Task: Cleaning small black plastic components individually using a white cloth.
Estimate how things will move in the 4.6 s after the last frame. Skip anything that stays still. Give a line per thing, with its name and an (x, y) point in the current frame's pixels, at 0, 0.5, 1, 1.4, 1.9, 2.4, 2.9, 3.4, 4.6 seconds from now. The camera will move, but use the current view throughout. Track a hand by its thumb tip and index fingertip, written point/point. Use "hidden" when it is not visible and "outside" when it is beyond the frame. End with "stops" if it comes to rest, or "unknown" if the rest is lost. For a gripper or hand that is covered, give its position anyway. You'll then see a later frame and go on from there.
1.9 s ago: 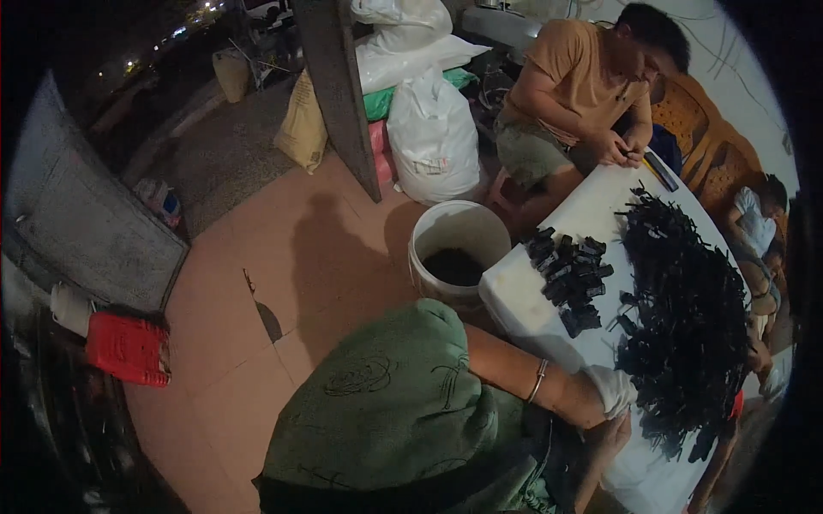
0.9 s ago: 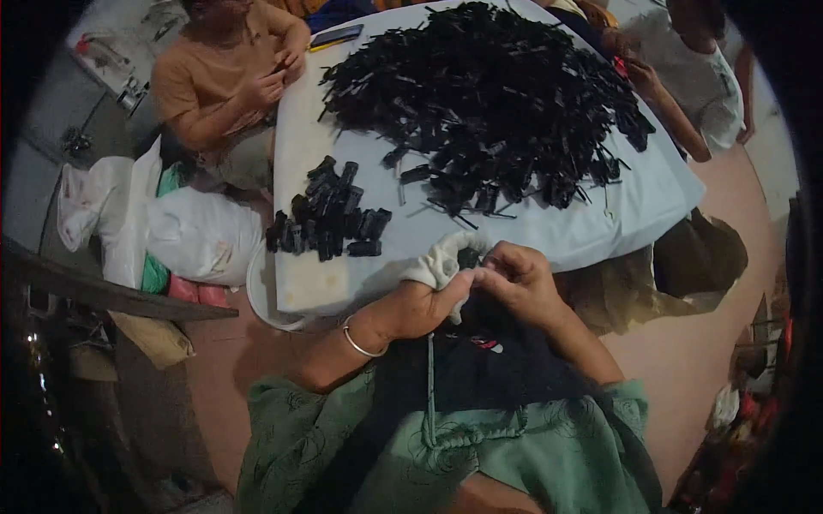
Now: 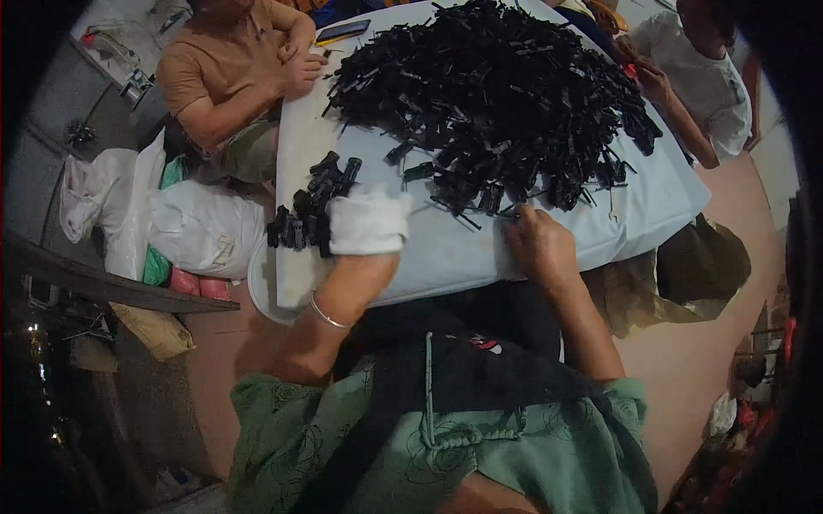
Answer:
black plastic component: (416, 215) (390, 195) stops
black plastic component: (511, 213) (493, 233) (481, 243) (472, 237) (476, 247) (470, 251) hidden hidden hidden
black plastic component: hidden hidden hidden hidden hidden hidden (472, 213) (470, 235) (444, 220)
left hand: (394, 223)/(407, 204) (481, 241)/(485, 217) (480, 254)/(485, 236) (476, 251)/(476, 225) (474, 262)/(482, 232) (467, 264)/(470, 241) (403, 215)/(409, 201) (468, 246)/(465, 229) (454, 235)/(454, 207)
right hand: (514, 225)/(521, 219) (506, 271)/(500, 257) (487, 248)/(496, 265) (483, 250)/(481, 257) (487, 253)/(490, 252) (471, 258)/(479, 274) (488, 252)/(492, 247) (491, 276)/(488, 268) (482, 267)/(479, 262)

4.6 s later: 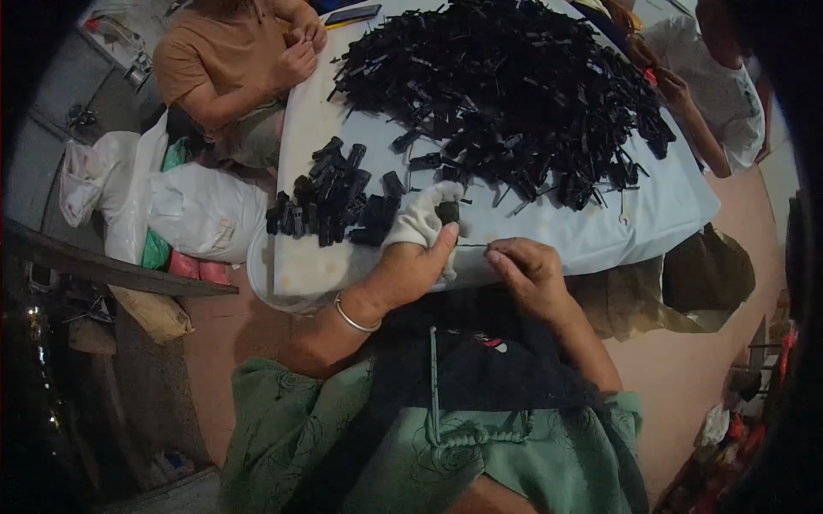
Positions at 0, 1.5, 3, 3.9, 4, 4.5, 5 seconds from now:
black plastic component: (447, 212) (471, 248) hidden hidden hidden hidden hidden
left hand: (457, 229)/(458, 199) (463, 269)/(468, 242) (474, 245)/(473, 224) (470, 253)/(475, 222) (465, 253)/(469, 223) (397, 197)/(403, 178) (468, 207)/(465, 199)
right hand: (485, 263)/(482, 257) (469, 260)/(477, 273) (477, 238)/(476, 257) (474, 246)/(478, 264) (470, 244)/(473, 266) (493, 197)/(491, 186) (487, 216)/(494, 213)

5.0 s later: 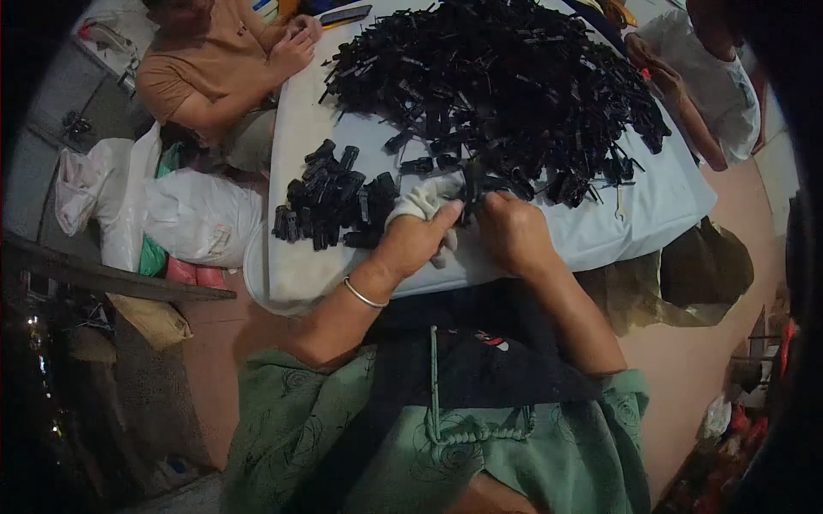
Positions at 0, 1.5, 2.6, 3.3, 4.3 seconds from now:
black plastic component: (469, 193) (463, 233) (458, 227) (463, 236) hidden
black plastic component: hidden (467, 199) (467, 199) (467, 199) (476, 235)
left hand: (463, 208)/(460, 200) (474, 251)/(478, 221) (459, 239)/(462, 203) (460, 252)/(465, 224) (481, 253)/(477, 244)
right hand: (483, 216)/(489, 213) (476, 231)/(487, 244) (479, 250)/(480, 238) (464, 244)/(472, 259) (492, 264)/(501, 238)

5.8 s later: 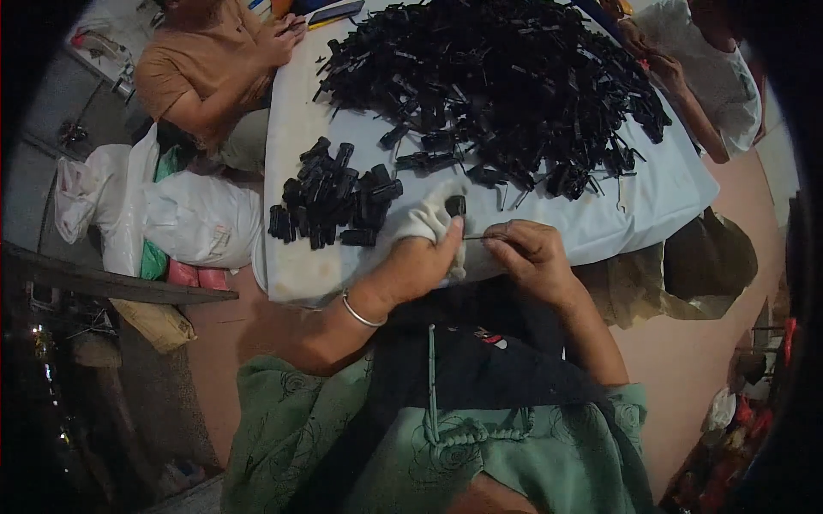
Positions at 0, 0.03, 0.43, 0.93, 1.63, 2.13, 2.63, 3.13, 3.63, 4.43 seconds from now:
black plastic component: (455, 206) (460, 210) (470, 232) (473, 234) (425, 221) (393, 213) (393, 213) (393, 213) (393, 213) hidden
black plastic component: hidden hidden hidden (485, 177) (495, 178) (475, 215) (478, 225) (453, 205) (471, 229) hidden
left hand: (464, 225)/(465, 192) (465, 228)/(466, 192) (469, 248)/(474, 214) (474, 256)/(477, 228) (398, 181)/(409, 154) (480, 221)/(482, 203) (474, 238)/(476, 213) (460, 218)/(457, 189) (471, 244)/(473, 215) (448, 216)/(450, 192)
right hand: (488, 245)/(489, 242) (488, 243)/(490, 241) (486, 243)/(492, 261) (480, 243)/(477, 265) (502, 187)/(509, 177) (476, 246)/(490, 245) (481, 226)/(484, 245) (489, 235)/(491, 226) (476, 238)/(482, 254) (514, 179)/(518, 181)

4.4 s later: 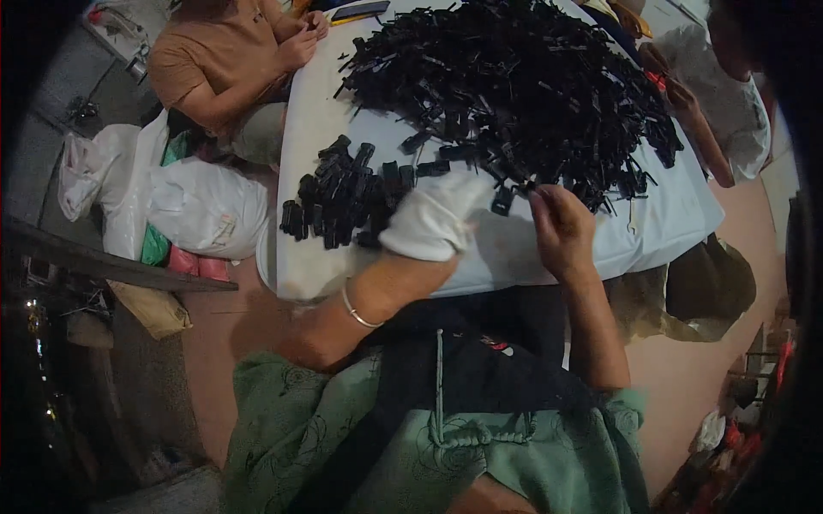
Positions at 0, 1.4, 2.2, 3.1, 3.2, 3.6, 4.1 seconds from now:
black plastic component: (504, 199) (497, 238) (494, 237) (493, 241) (491, 240) (476, 237) hidden
left hand: (469, 224)/(473, 201) (492, 250)/(498, 222) (487, 245)/(492, 225) (491, 257)/(500, 225) (490, 256)/(498, 227) (477, 252)/(486, 222) (414, 181)/(423, 159)
right hand: (535, 194)/(538, 196) (507, 246)/(506, 262) (499, 243)/(499, 257) (499, 256)/(506, 253) (501, 256)/(509, 257) (479, 247)/(488, 259) (458, 186)/(459, 165)

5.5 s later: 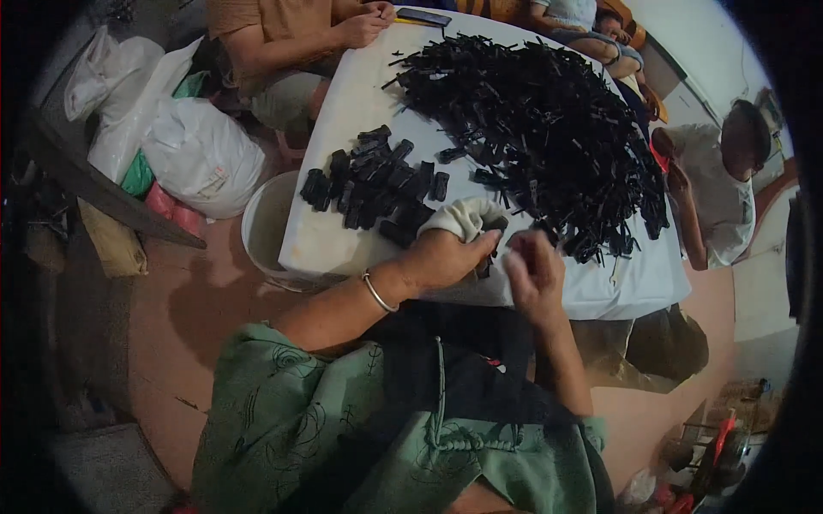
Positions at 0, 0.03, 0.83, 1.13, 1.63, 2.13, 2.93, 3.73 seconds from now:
black plastic component: (494, 229) (495, 229) (466, 285) (444, 250) (474, 239) (492, 241) hidden hidden
bunch of black plastic components: (373, 184) (373, 184) (373, 184) (373, 184) (373, 184) (373, 184) (397, 206) (271, 227)
left hand: (497, 241)/(505, 226) (498, 241)/(505, 225) (467, 283)/(468, 265) (458, 262)/(457, 227) (473, 252)/(486, 231) (480, 258)/(488, 227) (422, 170)/(427, 154) (287, 181)/(284, 146)
right hand: (504, 251)/(515, 253) (504, 252)/(515, 256) (477, 266)/(469, 282) (476, 272)/(473, 264) (497, 267)/(497, 263) (493, 254)/(491, 266) (423, 248)/(447, 182) (334, 166)/(346, 138)

